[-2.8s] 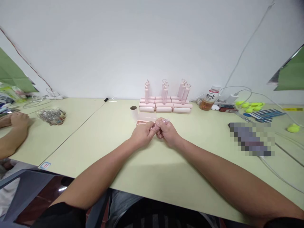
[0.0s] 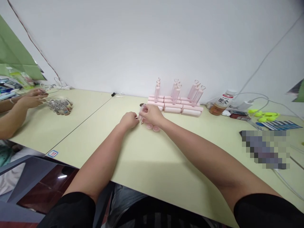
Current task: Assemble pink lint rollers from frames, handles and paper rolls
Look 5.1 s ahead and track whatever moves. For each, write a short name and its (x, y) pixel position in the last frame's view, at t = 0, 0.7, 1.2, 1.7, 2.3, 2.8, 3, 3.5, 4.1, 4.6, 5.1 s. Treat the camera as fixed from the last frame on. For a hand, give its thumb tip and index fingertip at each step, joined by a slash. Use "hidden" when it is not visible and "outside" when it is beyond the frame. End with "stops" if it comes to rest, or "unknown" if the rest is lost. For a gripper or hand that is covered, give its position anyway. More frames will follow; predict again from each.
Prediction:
pink roller frame: (158, 108) (158, 108) (158, 108) (158, 108) (158, 108) (158, 108) (158, 108) (156, 106) (167, 95) (234, 113) (229, 125)
clear handle tube: (157, 95) (157, 95) (157, 95) (157, 95) (157, 95) (157, 95) (157, 95) (157, 91) (181, 82) (243, 115) (238, 126)
pink handle cap with loop: (158, 85) (158, 85) (158, 85) (158, 85) (158, 85) (158, 85) (158, 85) (158, 84) (194, 69) (264, 117) (257, 125)
translucent roller cover: hidden hidden hidden hidden hidden hidden hidden hidden (161, 102) (202, 112) (184, 120)
white paper roll: hidden hidden hidden hidden hidden hidden hidden hidden (163, 101) (212, 113) (206, 126)
left hand: (138, 122)/(137, 121) (139, 122)/(137, 122) (139, 124)/(139, 121) (140, 124)/(139, 120) (140, 123)/(139, 116) (141, 122)/(139, 115) (141, 122)/(139, 115) (138, 118)/(137, 111) (157, 113)/(154, 107) (201, 118)/(199, 109) (179, 123)/(181, 116)
right hand: (141, 114)/(144, 114) (141, 118)/(143, 118) (159, 118)/(162, 115) (163, 126)/(163, 121) (156, 128)/(154, 127) (151, 128)/(150, 132) (151, 125)/(149, 126) (158, 100)/(154, 95) (177, 89)/(174, 80) (253, 118)/(259, 113) (243, 125)/(246, 121)

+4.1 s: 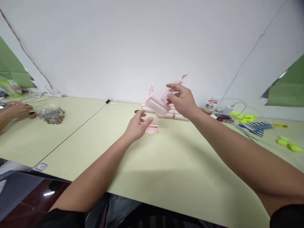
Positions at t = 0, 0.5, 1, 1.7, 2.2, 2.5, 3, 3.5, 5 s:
pink roller frame: (159, 103) (213, 118) (212, 128) (189, 126) (197, 157) (199, 155) (200, 154) (196, 156) (196, 156)
clear handle tube: (171, 91) (224, 119) (222, 128) (193, 133) (206, 171) (203, 171) (199, 170) (194, 172) (194, 172)
pink handle cap with loop: (181, 80) (240, 120) (237, 127) (227, 162) (220, 190) (213, 191) (207, 192) (200, 192) (200, 192)
translucent roller cover: (154, 108) (194, 116) (178, 124) (179, 125) stops
white paper roll: (156, 107) (201, 117) (198, 129) (174, 124) (187, 144) (188, 143) (186, 139) (180, 137) (179, 136)
left hand: (151, 118)/(148, 113) (191, 122)/(189, 114) (172, 128)/(173, 121) (181, 131)/(174, 123) (193, 154)/(187, 147) (193, 153)/(185, 145) (190, 147)/(182, 140) (178, 144)/(175, 130) (176, 136)/(164, 133)
right hand: (168, 96)/(165, 88) (233, 120)/(237, 117) (226, 127)/(228, 124) (197, 138)/(193, 132) (191, 147)/(190, 141) (193, 146)/(191, 140) (190, 143)/(192, 139) (187, 139)/(185, 130) (187, 140)/(185, 137)

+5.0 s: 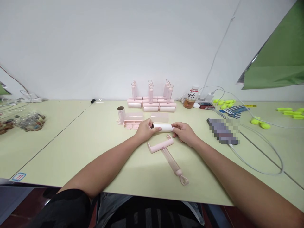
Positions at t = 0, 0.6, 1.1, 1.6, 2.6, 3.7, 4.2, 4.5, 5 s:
pink roller frame: (161, 146) (161, 146) (161, 146) (161, 146) (160, 128) (156, 141) (158, 138) (159, 135) (158, 133)
clear handle tube: (171, 160) (171, 160) (171, 160) (171, 160) (168, 135) (170, 139) (172, 137) (172, 136) (169, 134)
white paper roll: (162, 128) (166, 127) (164, 124) (174, 117) (178, 114) stops
left hand: (161, 129)/(150, 127) (161, 132)/(156, 130) (157, 126)/(158, 126) (158, 127)/(159, 121) (162, 130)/(157, 135) (163, 141)/(162, 140) (164, 139)/(162, 136) (164, 136)/(162, 134) (161, 132)/(160, 129)
right hand: (172, 131)/(170, 128) (173, 125)/(173, 127) (173, 124)/(171, 127) (178, 116)/(180, 118) (172, 137)/(172, 134) (171, 144)/(166, 142) (173, 143)/(169, 141) (174, 142)/(170, 140) (174, 140)/(169, 138)

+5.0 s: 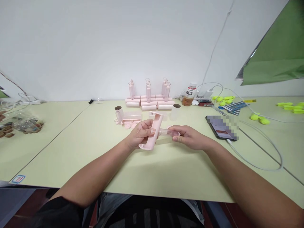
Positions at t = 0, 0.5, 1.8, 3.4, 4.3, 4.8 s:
pink roller frame: (152, 132) (163, 141) (158, 147) (161, 116) (159, 121) (158, 122)
clear handle tube: (166, 132) (176, 136) (172, 143) hidden (150, 138) (149, 135)
pink round end cap: (166, 128) (166, 128) (166, 128) (166, 128) (162, 125) (160, 124)
left hand: (158, 130)/(157, 128) (163, 139)/(167, 136) (166, 147)/(161, 143) (156, 118)/(155, 120) (155, 120)/(155, 120) (154, 120)/(154, 120)
right hand: (172, 138)/(168, 136) (168, 138)/(164, 137) (168, 148)/(160, 143) unknown

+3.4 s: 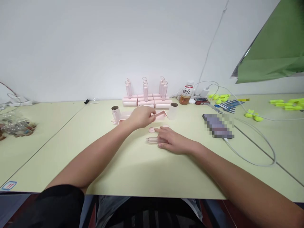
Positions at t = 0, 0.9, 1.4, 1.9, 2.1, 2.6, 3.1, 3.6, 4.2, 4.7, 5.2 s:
pink roller frame: (158, 115) (157, 121) (156, 121) (154, 121) stops
clear handle tube: hidden (148, 138) (147, 135) (189, 104) (181, 107) (176, 107) (157, 134) (170, 127) (174, 114) (169, 113) (164, 113)
pink handle cap with loop: hidden hidden hidden (182, 120) (176, 121) (174, 119) (163, 135) (169, 125) (171, 117) (166, 118) (169, 116)
white paper roll: (173, 111) (173, 111) (173, 111) (173, 111) (169, 110) (165, 110) stops
pink round end cap: (152, 130) (150, 127) (149, 127) stops
pink round end cap: (161, 129) (159, 125) stops
left hand: (154, 117)/(153, 120) (152, 119)/(152, 119) (152, 120)/(152, 119) (151, 120)/(151, 119) (152, 120)/(151, 119) (154, 120)/(154, 117) (153, 136)/(157, 130) (149, 123)/(149, 125) (157, 146)/(165, 132) (158, 145)/(163, 144) (157, 144)/(161, 144)

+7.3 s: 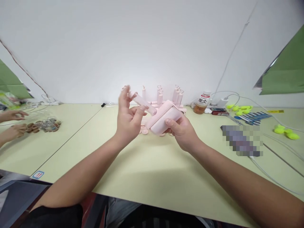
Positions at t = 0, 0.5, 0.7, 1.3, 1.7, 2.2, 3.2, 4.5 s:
pink roller frame with clear handle: (160, 114) (145, 112) (145, 119) (123, 110) (134, 116) (171, 131) (170, 143) (180, 154)
translucent roller cover: (167, 121) (147, 118) (147, 124) (142, 134) (136, 137) (141, 139) stops
white paper roll: (165, 120) (151, 115) (152, 122) (130, 110) (141, 117) (177, 127) (176, 133) (179, 137)
left hand: (147, 107)/(134, 87) (131, 113)/(124, 110) (141, 118)/(141, 119) (122, 111)/(122, 110) (133, 115)/(132, 115) (162, 139)/(162, 134) (172, 132)/(162, 126) (168, 133)/(171, 132)
right hand: (164, 118)/(162, 113) (155, 110)/(151, 111) (152, 119)/(150, 116) (147, 137)/(146, 126) (143, 142)/(140, 134) (174, 131)/(173, 135) (174, 138)/(171, 135) (179, 142)/(174, 137)

